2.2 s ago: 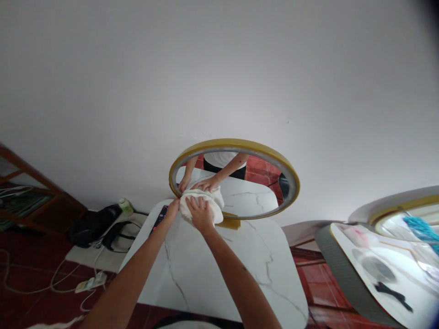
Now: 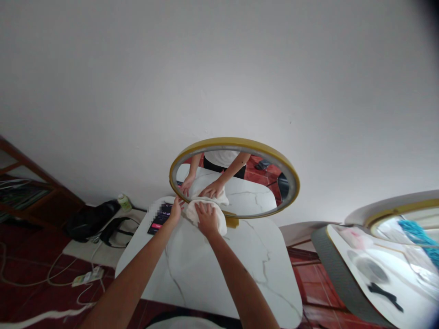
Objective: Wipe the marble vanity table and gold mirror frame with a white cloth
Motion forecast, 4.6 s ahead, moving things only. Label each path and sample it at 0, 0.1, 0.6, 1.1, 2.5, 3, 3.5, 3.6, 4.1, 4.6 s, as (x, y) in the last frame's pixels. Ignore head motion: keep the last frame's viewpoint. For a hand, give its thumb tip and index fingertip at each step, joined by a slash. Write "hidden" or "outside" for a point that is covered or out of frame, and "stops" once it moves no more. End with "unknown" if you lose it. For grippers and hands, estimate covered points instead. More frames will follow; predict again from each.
white cloth: (205, 217) (203, 212) (207, 214) (199, 203) (211, 219) (199, 201) (212, 219) (208, 215) (207, 215) (203, 207)
right hand: (200, 219)/(196, 203) (198, 217)/(193, 201) (202, 215)/(196, 202) (193, 210)/(189, 194) (204, 222)/(199, 205) (192, 209)/(190, 190) (206, 225)/(203, 206) (203, 221)/(200, 202) (201, 221)/(198, 202) (196, 215)/(195, 196)

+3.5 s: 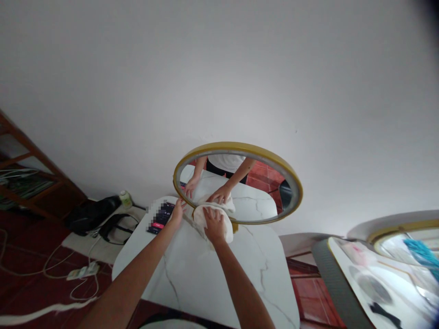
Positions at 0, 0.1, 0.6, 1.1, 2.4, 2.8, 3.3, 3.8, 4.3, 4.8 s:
white cloth: (213, 222) (208, 218) (207, 218) (205, 209) (221, 216) (231, 233) (223, 212) (226, 224) (224, 218) (230, 219)
left hand: (181, 199)/(184, 196) (182, 199)/(184, 196) (181, 199)/(185, 196) (183, 199)/(186, 196) (200, 206)/(201, 207) (199, 211)/(201, 209) stops
right hand: (206, 227)/(204, 209) (203, 223)/(201, 204) (201, 223)/(200, 204) (197, 216)/(198, 197) (217, 225)/(215, 207) (224, 235)/(221, 216) (217, 218)/(215, 203) (221, 227)/(218, 211) (220, 224)/(217, 208) (226, 226)/(224, 209)

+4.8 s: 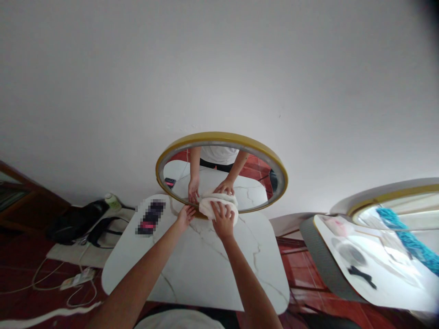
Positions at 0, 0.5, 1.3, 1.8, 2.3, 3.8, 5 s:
white cloth: (219, 211) (224, 222) (231, 223) (228, 223) (205, 215) (210, 218) (214, 215)
right hand: (215, 218)/(212, 203) (220, 225)/(216, 210) (228, 229)/(227, 213) (226, 224)/(232, 211) (200, 220)/(200, 204) (207, 220)/(207, 205) (212, 218)/(214, 203)

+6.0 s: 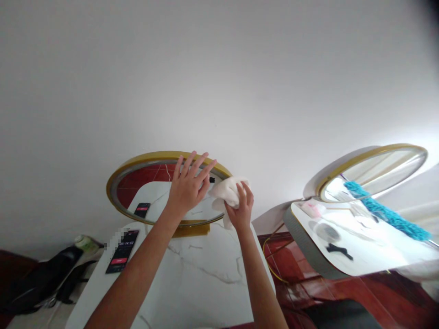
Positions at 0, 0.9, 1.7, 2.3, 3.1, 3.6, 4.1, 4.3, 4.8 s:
white cloth: (231, 196) (235, 197) (236, 214) (236, 203) (237, 200) (232, 219) (237, 201) (235, 204) (227, 224)
left hand: (208, 178)/(218, 163) (226, 176)/(226, 167) (227, 174)/(226, 167) (227, 175)/(226, 167) (227, 173)/(225, 168) (226, 173)/(225, 167) (226, 173)/(225, 168) (222, 174)/(226, 165) (201, 221)/(203, 219)
right hand: (227, 200)/(237, 185) (233, 202)/(235, 189) (233, 218)/(231, 206) (231, 208)/(233, 195) (230, 206)/(233, 192) (229, 222)/(231, 208) (232, 208)/(235, 193) (231, 210)/(234, 194) (227, 227)/(228, 212)

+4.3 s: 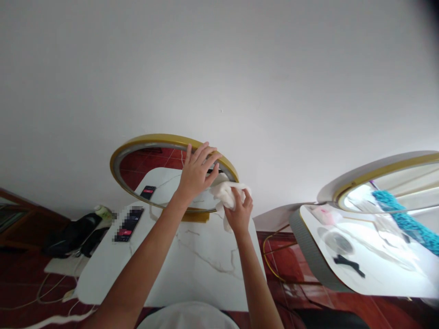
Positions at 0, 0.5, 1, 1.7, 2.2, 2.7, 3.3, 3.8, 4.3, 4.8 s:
white cloth: (233, 198) (223, 217) (227, 207) (208, 211) (205, 216) (206, 223) (192, 215) (214, 218) (201, 223) (185, 255)
left hand: (218, 165)/(224, 156) (199, 210)/(200, 208) (191, 211)/(193, 211) (187, 213)/(190, 212) (184, 212)/(189, 211) (177, 212)/(182, 210) (174, 212)/(178, 210) (174, 212)/(178, 210) (176, 213)/(179, 211) (170, 261)/(174, 249)
right hand: (228, 204)/(233, 188) (223, 220)/(226, 205) (223, 212)/(225, 199) (208, 219)/(203, 204) (205, 224)/(199, 209) (204, 228)/(198, 213) (190, 222)/(182, 208) (215, 226)/(208, 211) (196, 228)/(193, 213) (169, 282)/(171, 250)

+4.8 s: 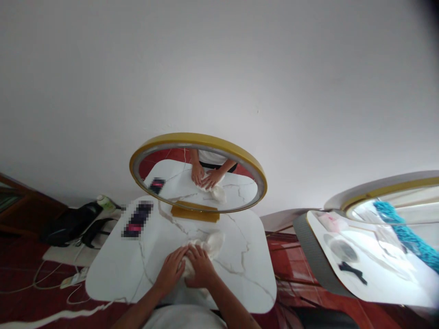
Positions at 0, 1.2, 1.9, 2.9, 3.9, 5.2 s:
white cloth: (202, 257) (196, 239) (167, 264) (195, 269) (258, 278) (252, 221)
left hand: (187, 263)/(190, 250) (174, 240)/(180, 231) (145, 268)/(154, 255) (173, 274)/(179, 259) (236, 278)/(245, 266) (238, 236)/(236, 219)
right hand: (187, 284)/(187, 251) (184, 247)/(185, 230) (162, 282)/(169, 252) (196, 290)/(197, 258) (261, 299)/(259, 270) (253, 226)/(253, 213)

